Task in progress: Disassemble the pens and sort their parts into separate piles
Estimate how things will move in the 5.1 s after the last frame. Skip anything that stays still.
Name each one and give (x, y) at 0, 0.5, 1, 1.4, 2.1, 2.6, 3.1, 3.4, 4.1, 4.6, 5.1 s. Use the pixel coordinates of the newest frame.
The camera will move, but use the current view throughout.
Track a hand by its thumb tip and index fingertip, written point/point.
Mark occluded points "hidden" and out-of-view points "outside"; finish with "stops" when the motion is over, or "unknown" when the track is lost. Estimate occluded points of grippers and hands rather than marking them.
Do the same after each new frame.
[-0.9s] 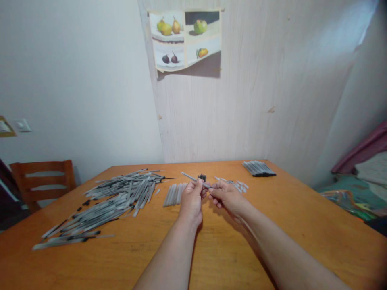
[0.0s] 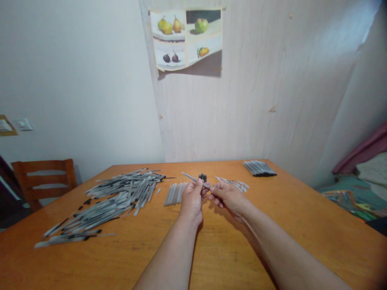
translucent pen barrel: (196, 180) (193, 183) (191, 183) (191, 183) (191, 182) (194, 183) (173, 181) (169, 180) (173, 182) stops
small black pen tip: (211, 190) (213, 188) (229, 192) (228, 199) (226, 201) (226, 201) (226, 201) (226, 201) hidden hidden hidden
thin black ink refill: hidden (209, 190) (205, 187) (205, 187) (206, 188) (209, 191) (205, 185) (215, 181) (205, 182) stops
left hand: (202, 178)/(202, 185) (198, 180)/(199, 184) (194, 181)/(196, 185) (194, 180)/(196, 185) (196, 181)/(197, 185) (199, 182)/(200, 186) (178, 177)/(179, 181) (172, 176)/(174, 180) (176, 176)/(179, 181) stops
right hand: (210, 189)/(212, 193) (213, 191)/(215, 191) (233, 196)/(233, 195) (232, 202)/(230, 201) (228, 196)/(227, 197) (213, 193)/(213, 197) (222, 190)/(223, 194) (225, 189)/(227, 193) (209, 185)/(213, 189) (206, 185)/(209, 188) (205, 187)/(209, 189)

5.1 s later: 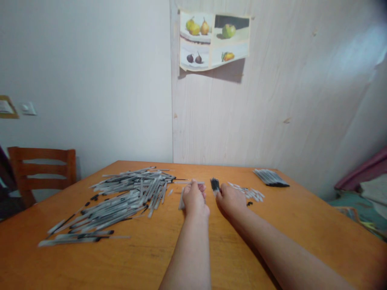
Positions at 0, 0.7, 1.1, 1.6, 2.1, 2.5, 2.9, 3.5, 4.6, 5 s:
translucent pen barrel: (190, 184) (201, 182) (214, 183) (208, 179) (200, 174) (180, 185) (175, 195) (178, 195) (179, 199) (179, 199)
left hand: (194, 179)/(198, 183) (208, 177)/(208, 186) (225, 186)/(223, 194) (212, 184)/(214, 188) (204, 184)/(200, 179) (178, 195)/(178, 193) (171, 204)/(172, 206) (176, 201)/(177, 204) (152, 196)/(155, 195) (154, 202)/(155, 202)
right hand: (220, 192)/(222, 194) (231, 190)/(230, 194) (225, 195)/(224, 199) (219, 210)/(221, 215) (216, 219)/(217, 220) (216, 220)/(217, 220) (215, 220)/(217, 221) stops

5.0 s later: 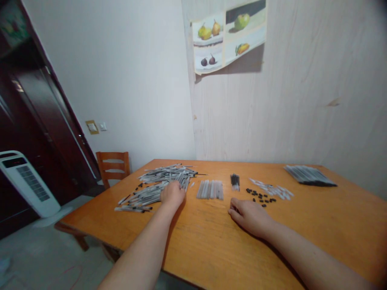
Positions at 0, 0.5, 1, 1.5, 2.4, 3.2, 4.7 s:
translucent pen barrel: hidden hidden (182, 182) (186, 179) (192, 173) (215, 166) (224, 176)
small black pen tip: hidden hidden hidden hidden (193, 161) (213, 149) (215, 161)
right hand: (232, 210)/(235, 214) (231, 211)/(235, 214) (232, 211)/(236, 214) (232, 210)/(235, 214) (232, 210)/(234, 213) (231, 197)/(233, 203) (232, 190)/(228, 196)

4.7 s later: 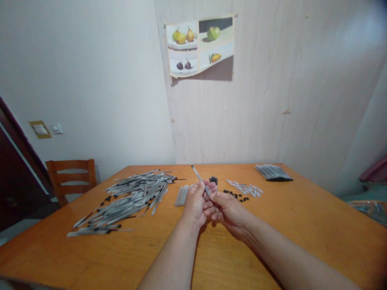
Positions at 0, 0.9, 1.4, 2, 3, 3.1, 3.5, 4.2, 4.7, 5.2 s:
translucent pen barrel: (201, 181) (185, 178) (185, 177) (192, 177) (198, 179) (201, 179) (213, 181) (216, 179) (203, 184) (202, 183)
clear pen cap: (210, 196) (210, 201) (227, 186) (256, 188) (255, 190) (254, 190) hidden hidden hidden hidden
small black pen tip: (192, 167) (174, 168) (174, 168) (183, 166) (192, 165) (196, 166) (215, 170) (231, 182) (220, 191) (218, 192)
left hand: (204, 181)/(206, 184) (192, 178)/(193, 183) (189, 178)/(192, 181) (197, 178)/(198, 182) (205, 181)/(205, 185) (207, 182)/(207, 186) (214, 189)/(215, 191) (214, 186)/(212, 188) (209, 182)/(210, 184) (208, 182)/(209, 185)
right hand: (209, 195)/(206, 201) (205, 200)/(209, 206) (224, 189)/(225, 194) (257, 186)/(257, 189) (257, 184)/(255, 187) (256, 182)/(254, 185) (235, 178)/(235, 187) (231, 181)/(232, 183) (224, 187)/(219, 195) (218, 191)/(221, 196)

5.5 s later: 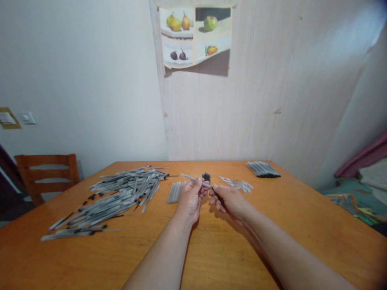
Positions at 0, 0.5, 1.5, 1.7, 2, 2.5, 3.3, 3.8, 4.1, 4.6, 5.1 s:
small black pen tip: (212, 188) (212, 190) (212, 190) (211, 191) (213, 191) (222, 187) (234, 193) (236, 194) (237, 195) hidden hidden
left hand: (202, 178)/(202, 183) (202, 178)/(202, 183) (201, 179)/(200, 186) (200, 180)/(200, 185) (198, 180)/(198, 186) stops
right hand: (213, 185)/(212, 195) (213, 186)/(214, 195) (211, 186)/(214, 197) (210, 189)/(214, 198) (210, 194)/(215, 194) (222, 188)/(224, 188) (236, 193)/(235, 195) (237, 192)/(235, 194) (240, 186)/(238, 189) (217, 191)/(217, 195) (213, 194)/(214, 198)

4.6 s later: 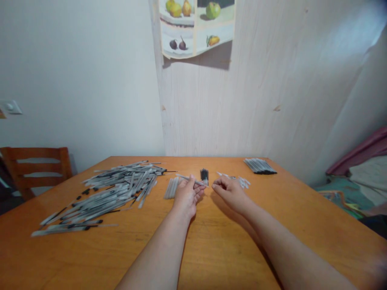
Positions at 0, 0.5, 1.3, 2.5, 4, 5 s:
translucent pen barrel: (190, 180) (191, 179) (164, 176) (176, 176) (169, 171) hidden
thin black ink refill: (207, 186) (207, 187) (216, 178) (206, 177) (197, 177) (197, 177)
left hand: (194, 175)/(195, 181) (194, 176)/(196, 181) (167, 169)/(171, 175) (178, 168)/(183, 175) (170, 167)/(174, 170) unknown
right hand: (215, 186)/(215, 190) (212, 189)/(212, 193) (226, 183)/(228, 188) (213, 180)/(215, 183) (216, 187)/(216, 193) (214, 185)/(213, 189)

